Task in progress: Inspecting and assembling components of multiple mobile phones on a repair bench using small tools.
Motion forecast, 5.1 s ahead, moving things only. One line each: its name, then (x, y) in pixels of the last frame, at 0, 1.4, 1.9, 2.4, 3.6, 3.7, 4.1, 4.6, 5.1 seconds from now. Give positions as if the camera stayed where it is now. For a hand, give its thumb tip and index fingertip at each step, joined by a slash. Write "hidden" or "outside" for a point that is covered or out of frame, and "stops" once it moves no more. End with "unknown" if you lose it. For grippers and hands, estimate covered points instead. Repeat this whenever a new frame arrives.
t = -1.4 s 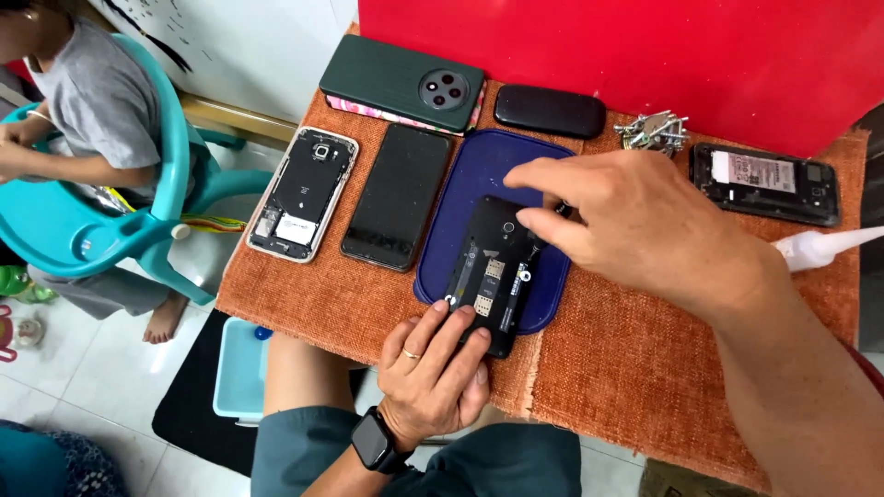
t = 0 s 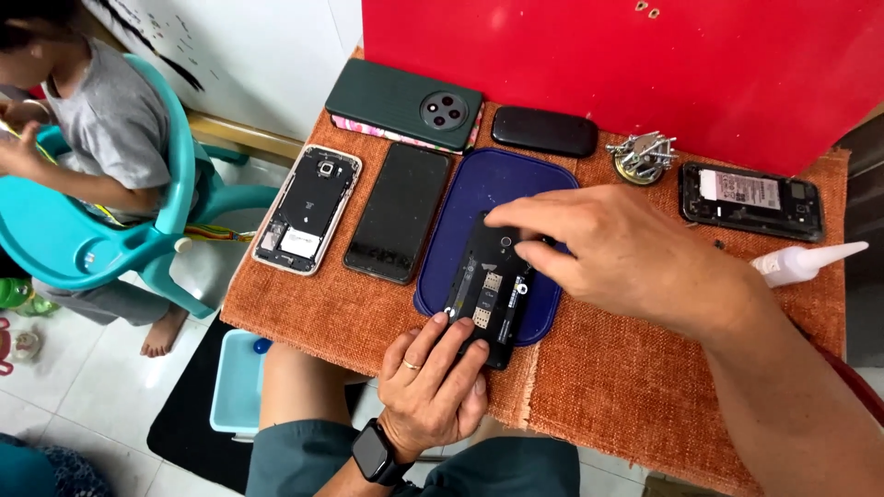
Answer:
small black precision screwdriver: (547, 243) (560, 231) (549, 230) (561, 235) (544, 267) (544, 255) (548, 237) (550, 252) (547, 243)
left hand: (478, 379)/(485, 346) (479, 377)/(486, 347) (479, 379)/(486, 346) (477, 377)/(486, 346) (482, 376)/(485, 344) (482, 376)/(487, 344) (515, 362)/(487, 331) (522, 359)/(492, 328) (520, 355)/(491, 329)
right hand: (521, 251)/(489, 220) (529, 244)/(513, 211) (535, 224)/(504, 193) (542, 246)/(520, 209) (545, 259)/(506, 253) (529, 254)/(513, 243) (526, 247)/(498, 219) (539, 254)/(491, 237) (529, 249)/(491, 223)

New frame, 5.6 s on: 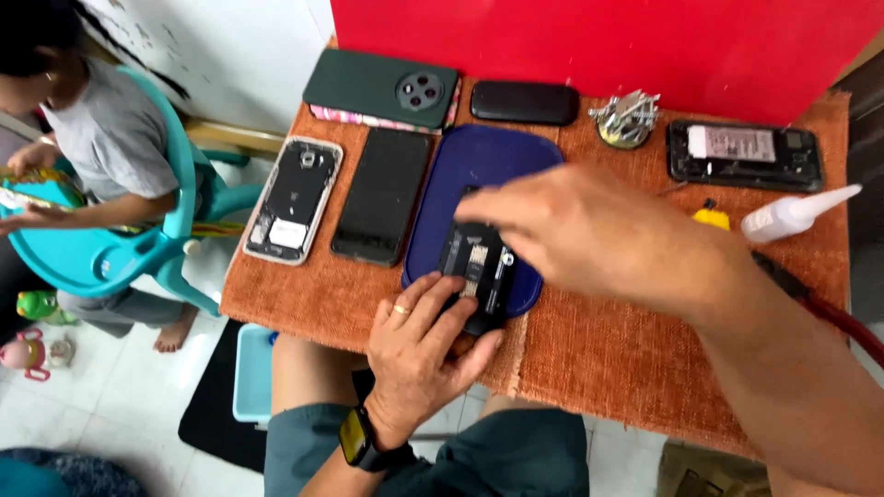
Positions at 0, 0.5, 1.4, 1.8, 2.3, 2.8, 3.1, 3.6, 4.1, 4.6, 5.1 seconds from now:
small black precision screwdriver: (528, 209) (533, 201) (546, 219) (531, 228) (525, 230) (529, 227) (535, 225) (542, 227) (522, 235) (534, 230) (561, 197)
left hand: (501, 327)/(473, 305) (498, 326)/(471, 308) (487, 336)/(468, 305) (487, 339)/(469, 308) (488, 341)/(471, 308) (488, 344)/(471, 311) (489, 346)/(472, 313) (481, 346)/(470, 317) stops
right hand: (504, 229)/(462, 221) (502, 213)/(477, 178) (536, 214)/(517, 156) (523, 232)/(500, 169) (528, 227)/(495, 174) (525, 218)/(499, 166) (519, 216)/(507, 162) (522, 222)/(512, 178) (519, 240)/(481, 203) (504, 237)/(499, 197) (527, 188)/(570, 99)

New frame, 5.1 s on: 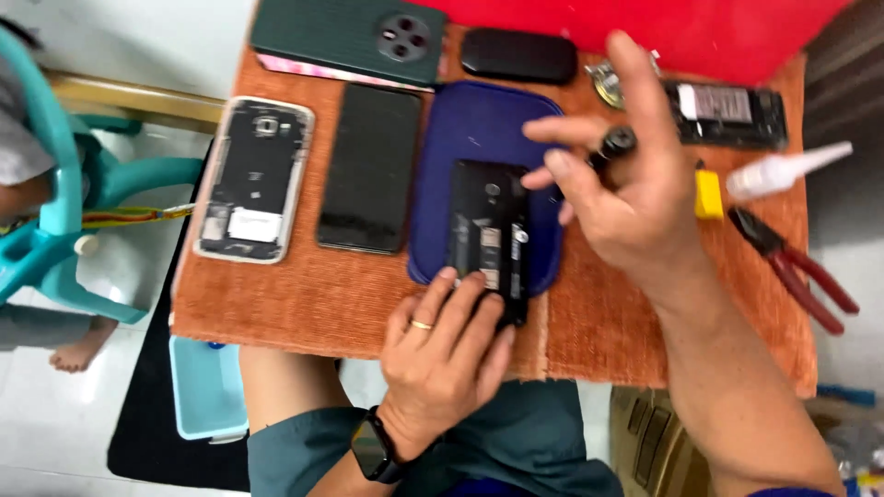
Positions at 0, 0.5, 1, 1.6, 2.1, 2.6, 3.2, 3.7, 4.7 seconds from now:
small black precision screwdriver: (598, 159) (587, 181) (578, 187) (578, 181) (562, 188) (519, 181) (509, 199) (508, 201) (482, 179)
right hand: (556, 150)/(616, 44) (584, 141)/(570, 114) (571, 155)/(554, 139) (558, 162)/(546, 141) (529, 189)/(538, 131) (486, 177)/(487, 126) (490, 185)/(488, 141) (490, 189)/(485, 146) (437, 186)/(442, 171)

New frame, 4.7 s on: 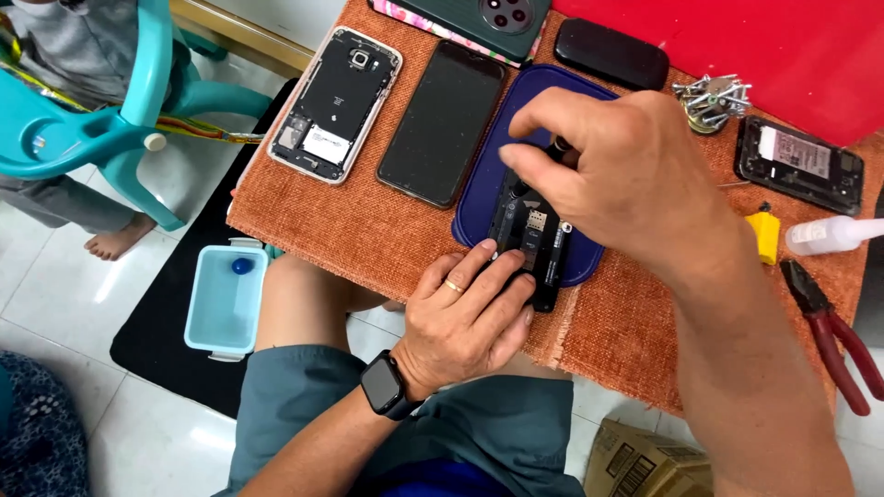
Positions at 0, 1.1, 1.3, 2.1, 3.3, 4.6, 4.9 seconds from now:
small black precision screwdriver: (555, 152) (553, 168) (567, 166) (560, 171) (564, 175) (559, 180) (553, 184)
right hand: (509, 149)/(519, 134) (546, 159)/(513, 105) (544, 156)/(520, 107) (542, 158)/(518, 112) (536, 165)/(514, 117) (533, 165)/(513, 117) (529, 161)/(508, 118)

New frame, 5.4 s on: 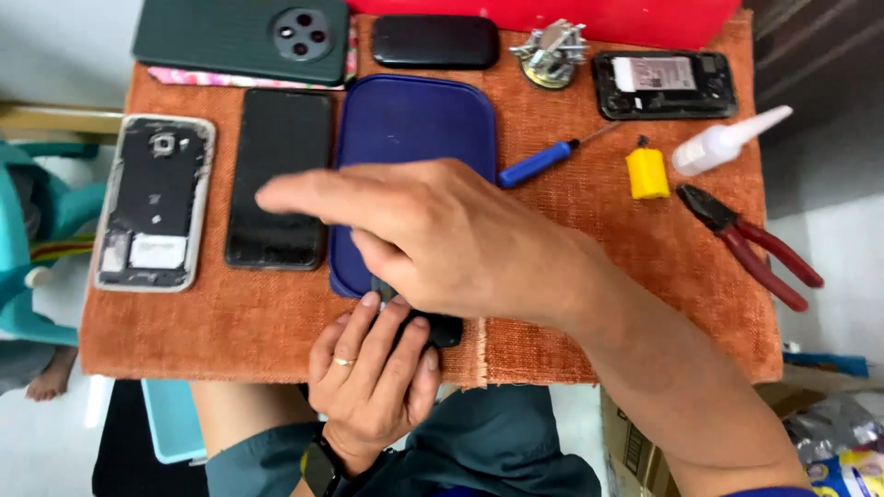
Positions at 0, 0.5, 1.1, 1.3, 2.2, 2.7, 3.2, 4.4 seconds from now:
small black precision screwdriver: (375, 213) (379, 204) (374, 205) (369, 233) (379, 211) (376, 224) (373, 221) (388, 213)
left hand: (431, 354)/(426, 322) (424, 351)/(423, 320) (422, 349)/(423, 320) (424, 351)/(424, 319) (426, 349)/(424, 319) (425, 348)/(423, 319) (422, 353)/(421, 320) (408, 346)/(410, 321)
right hand: (356, 211)/(270, 193) (349, 205)/(290, 171) (348, 199)/(287, 169) (347, 215)/(271, 191) (362, 212)/(280, 182) (342, 215)/(288, 183) (359, 219)/(277, 193) (363, 206)/(313, 177)

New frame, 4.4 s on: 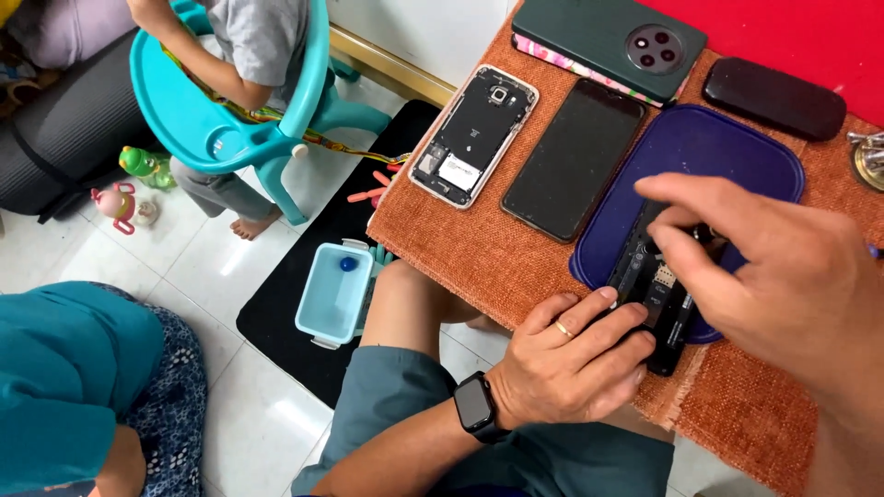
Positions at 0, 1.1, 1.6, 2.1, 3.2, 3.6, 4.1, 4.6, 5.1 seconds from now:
small black precision screwdriver: (698, 237) (696, 240) (704, 237) (713, 226) (705, 237) (691, 244) (690, 253) (711, 230) (711, 232)
right hand: (669, 220)/(645, 178) (665, 220)/(651, 179) (665, 216)/(664, 181) (674, 209)/(669, 169) (662, 222)/(657, 177) (686, 233)/(636, 185) (677, 233)/(635, 193) (665, 220)/(668, 181) (671, 220)/(664, 177)

